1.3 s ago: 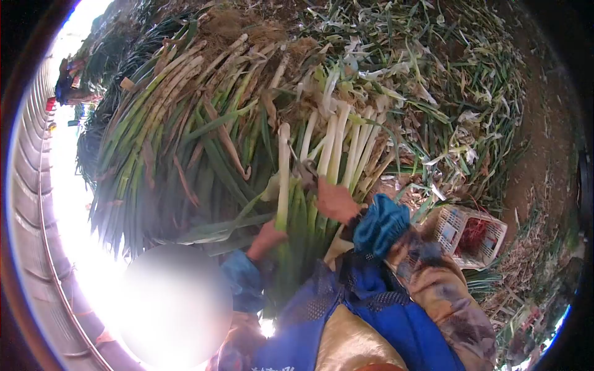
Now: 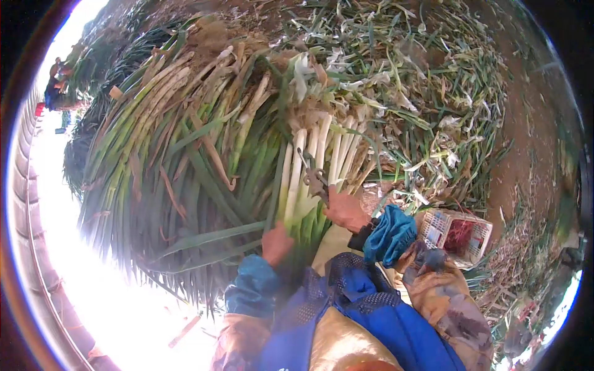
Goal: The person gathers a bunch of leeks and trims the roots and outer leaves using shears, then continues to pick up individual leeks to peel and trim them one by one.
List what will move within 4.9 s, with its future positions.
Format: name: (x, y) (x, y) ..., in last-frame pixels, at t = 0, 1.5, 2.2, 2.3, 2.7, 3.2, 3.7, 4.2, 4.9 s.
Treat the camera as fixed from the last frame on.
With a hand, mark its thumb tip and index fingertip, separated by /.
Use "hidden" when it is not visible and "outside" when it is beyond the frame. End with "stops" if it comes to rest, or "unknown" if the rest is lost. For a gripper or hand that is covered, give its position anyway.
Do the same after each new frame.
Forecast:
metal trimming tool: (316, 180) (265, 199) (282, 208) (287, 212) (310, 225) (303, 235) (296, 209) (304, 207) (317, 187)
peeled white leek: (292, 193) (286, 175) stops
thin leek: hidden (247, 177) (221, 160) (238, 179) (276, 187) (265, 187) (256, 190) (277, 198) (294, 194)
thick leek with spreading leaves: (242, 133) (242, 133) (216, 161) (214, 163) (215, 167) stops
left hand: (290, 240)/(280, 229) (257, 264)/(248, 258) (219, 195)/(212, 188) (244, 197)/(237, 189) (268, 205)/(260, 192) (262, 201)/(255, 190) (262, 206)/(260, 194) (281, 217)/(278, 208) (294, 214)/(290, 199)
right hand: (330, 203)/(336, 191) (282, 224)/(284, 200) (302, 241)/(303, 210) (309, 248)/(310, 215) (325, 254)/(328, 227) (321, 262)/(324, 237) (311, 238)/(316, 215) (318, 230)/(323, 212) (328, 212)/(334, 194)

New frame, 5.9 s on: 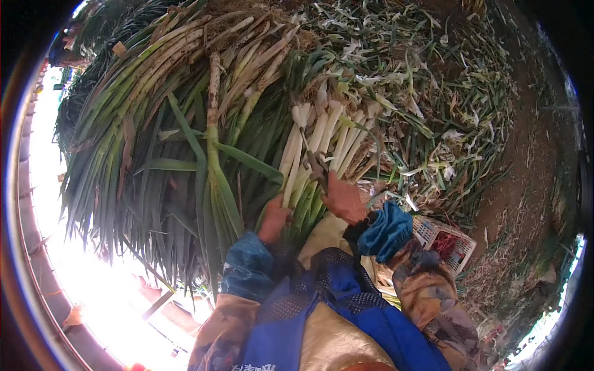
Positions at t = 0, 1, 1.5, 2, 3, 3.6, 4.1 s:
metal trimming tool: (316, 169) (307, 176) (281, 222) (270, 208) (276, 212) (284, 207) (289, 179)
thick leek with spreading leaves: (213, 140) (218, 140) (245, 170) (250, 170) (247, 163) (252, 163) (254, 181)
left hand: (290, 210)/(293, 200) (225, 164)/(210, 155) (249, 195)/(249, 183) (249, 192)/(255, 182) (249, 189)/(248, 183) (254, 191)/(257, 188) (256, 217)/(259, 201)
right hand: (327, 190)/(334, 174) (312, 206)/(322, 184) (297, 254)/(301, 220) (292, 237)/(293, 209) (294, 240)/(298, 213) (297, 240)/(301, 213) (301, 212)/(309, 191)

